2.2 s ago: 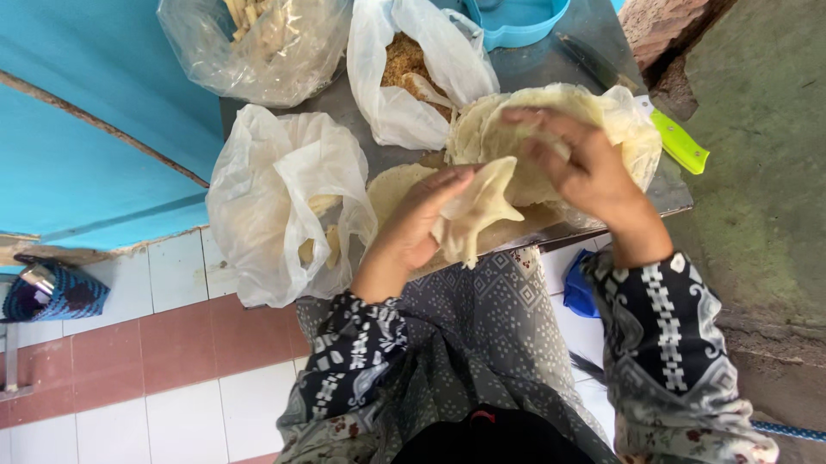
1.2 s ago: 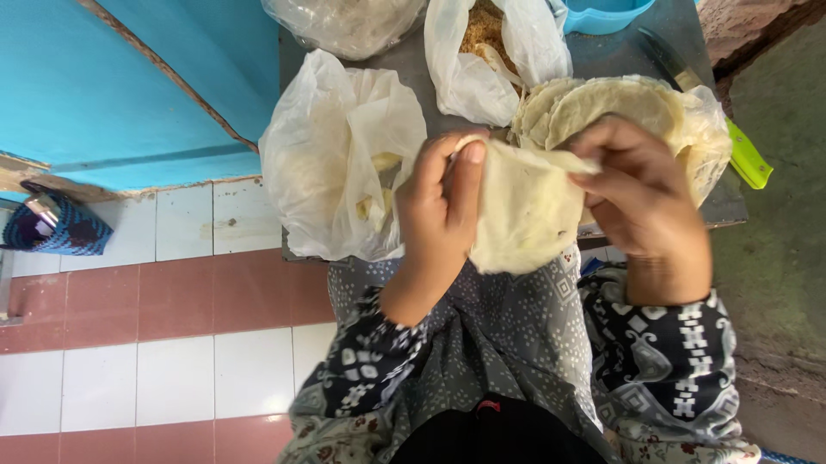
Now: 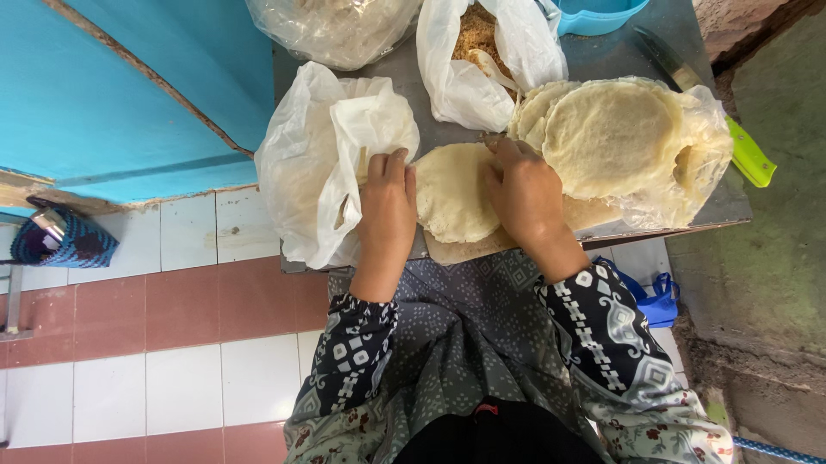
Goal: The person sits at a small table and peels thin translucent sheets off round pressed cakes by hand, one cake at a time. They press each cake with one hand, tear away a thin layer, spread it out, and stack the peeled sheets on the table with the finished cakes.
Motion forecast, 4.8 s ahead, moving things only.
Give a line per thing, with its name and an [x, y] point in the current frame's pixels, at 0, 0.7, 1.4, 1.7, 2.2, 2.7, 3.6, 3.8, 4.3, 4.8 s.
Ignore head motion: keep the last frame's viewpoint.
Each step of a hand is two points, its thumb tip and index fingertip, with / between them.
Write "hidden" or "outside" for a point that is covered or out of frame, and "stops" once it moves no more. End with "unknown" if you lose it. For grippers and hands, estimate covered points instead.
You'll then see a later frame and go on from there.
thin round pale wrapper sheet: hidden hidden hidden hidden hidden hidden [538, 139] [534, 122] [532, 209] [616, 162]
stack of round pale wrappers: [612, 137] [612, 137] [593, 132] [594, 135] [598, 138] [620, 139] [657, 154] [682, 139] [616, 183] [629, 197]
left hand: [410, 168]/[404, 152] [515, 178]/[522, 165] [521, 180]/[527, 162] [550, 158]/[541, 139] [554, 154]/[540, 112] [583, 177]/[573, 135] [483, 131]/[501, 122] [464, 131]/[485, 121] [524, 162]/[539, 159] [593, 168]/[604, 142]
right hand: [487, 163]/[491, 144] [558, 187]/[563, 167] [579, 154]/[588, 151] [620, 129]/[631, 125] [595, 147]/[606, 135] [597, 133]/[594, 132] [702, 162]/[686, 132] [740, 151]/[726, 124] [675, 173]/[672, 155] [617, 204]/[611, 145]

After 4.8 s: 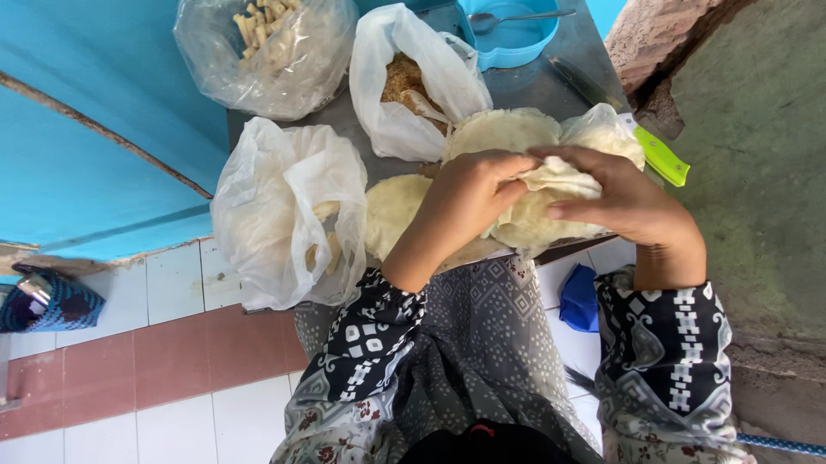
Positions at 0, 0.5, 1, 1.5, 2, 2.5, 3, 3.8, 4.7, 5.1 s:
thin round pale wrapper sheet: [549, 177] [510, 166] [480, 173] [451, 173] [428, 169] [433, 232] [409, 220] [375, 208] [391, 175] [371, 179]
thin round pale wrapper sheet: hidden hidden hidden hidden hidden hidden hidden [471, 224] [449, 236] [442, 238]
stack of round pale wrappers: [549, 209] [561, 174] [542, 169] [621, 148] [519, 164] stops
left hand: [529, 184]/[534, 160] [496, 168]/[486, 157] [507, 181]/[500, 155] [430, 163]/[439, 149] [500, 218]/[474, 168] [419, 239]/[423, 233] [456, 251]/[430, 210] [387, 223]/[395, 211] [397, 154]/[401, 143] [375, 150]/[378, 140]
right hand: [556, 215]/[542, 161] [583, 141]/[570, 137] [568, 156]/[560, 142] [683, 155]/[689, 113] [526, 199]/[495, 166] [499, 238]/[478, 200] [487, 247]/[480, 190] [514, 184]/[508, 172] [463, 202]/[463, 160] [440, 230]/[443, 183]

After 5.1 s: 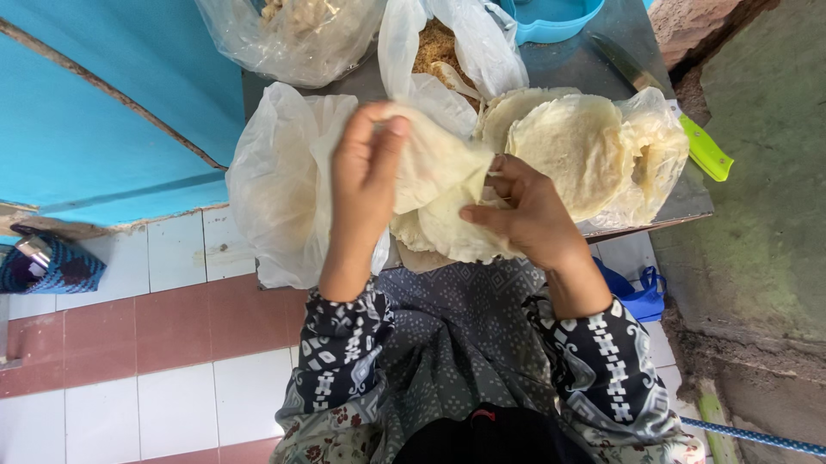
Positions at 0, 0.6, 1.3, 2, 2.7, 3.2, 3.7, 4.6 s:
thin round pale wrapper sheet: [432, 157] [407, 171] [424, 189] [415, 199] [436, 204] [436, 204] [436, 204] hidden
thin round pale wrapper sheet: [462, 222] [550, 154] [571, 151] [571, 151] [564, 146] [581, 153] [448, 131] [426, 197]
left hand: [402, 125]/[405, 114] [404, 133]/[407, 120] [414, 196]/[429, 181] [384, 211]/[391, 190] [439, 215]/[420, 175] [522, 168]/[510, 122] [410, 161]/[420, 141] [392, 227]/[404, 206]
right hand: [462, 213]/[467, 164] [553, 146]/[569, 94] [481, 201]/[458, 186] [452, 232]/[443, 210] [569, 187]/[572, 167] [618, 136]/[612, 132] [496, 158]/[488, 146] [515, 205]/[521, 191]

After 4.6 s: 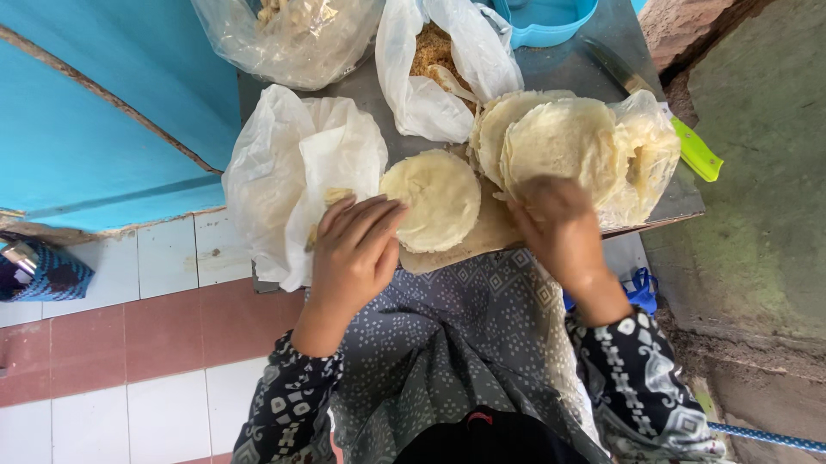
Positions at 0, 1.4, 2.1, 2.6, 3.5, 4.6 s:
stack of round pale wrappers: [560, 150] [579, 141] [567, 169] [598, 158] [523, 200] [554, 166]
left hand: [390, 230]/[401, 209] [526, 166]/[515, 177] [522, 157]/[512, 132] [565, 192]/[568, 163] [430, 191]/[452, 169] [435, 161]/[438, 129]
right hand: [511, 207]/[517, 192] [534, 176]/[544, 159] [591, 153]/[591, 145] [566, 167]/[580, 154] [566, 162]/[545, 159] [497, 181]/[482, 163]

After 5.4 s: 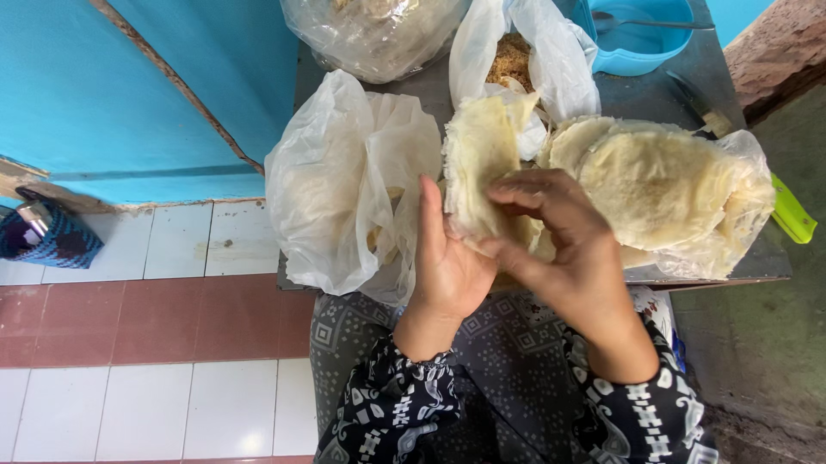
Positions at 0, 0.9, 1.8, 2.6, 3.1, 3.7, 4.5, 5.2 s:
thin round pale wrapper sheet: [475, 168] [504, 198] [476, 214] [387, 188] [481, 203] [480, 214] [484, 208] [494, 212]
thin round pale wrapper sheet: hidden hidden [512, 216] [627, 165] [647, 174] [639, 175] [662, 183] [662, 183]
left hand: [424, 185]/[493, 162] [484, 208]/[512, 152] [464, 206]/[471, 199] [328, 155]/[337, 148] [442, 154]/[441, 153] [460, 208]/[448, 178] [489, 238]/[481, 231] [507, 271]/[503, 219]
right hand: [494, 237]/[498, 192] [520, 216]/[519, 206] [528, 205]/[530, 201] [707, 176]/[711, 178] [721, 171]/[722, 168] [668, 161]/[667, 169] [528, 251]/[519, 230] [555, 235]/[555, 219]

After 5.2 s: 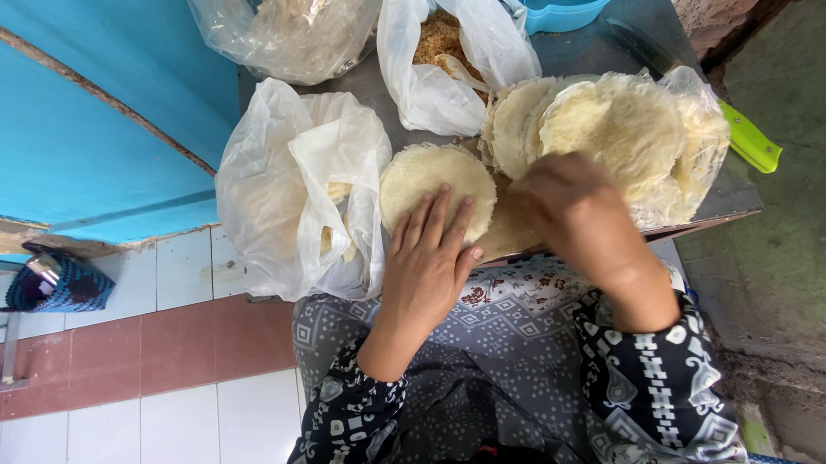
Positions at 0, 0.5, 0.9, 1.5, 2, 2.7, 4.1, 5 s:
thin round pale wrapper sheet: [613, 131] [606, 131] [602, 134] [607, 120] [497, 148] [462, 182] [454, 197] [452, 199]
left hand: [481, 249]/[469, 198] [492, 257]/[466, 204] [529, 198]/[531, 155] [522, 222]/[536, 182] [470, 194]/[494, 183] [444, 192]/[439, 154] [419, 183]/[433, 169] [408, 182]/[409, 166]
right hand: [521, 206]/[518, 189] [596, 151]/[602, 145] [574, 177]/[579, 156] [624, 126]/[623, 122] [491, 200]/[486, 165] [492, 177]/[483, 169] [503, 169]/[509, 162] [529, 163]/[488, 148]

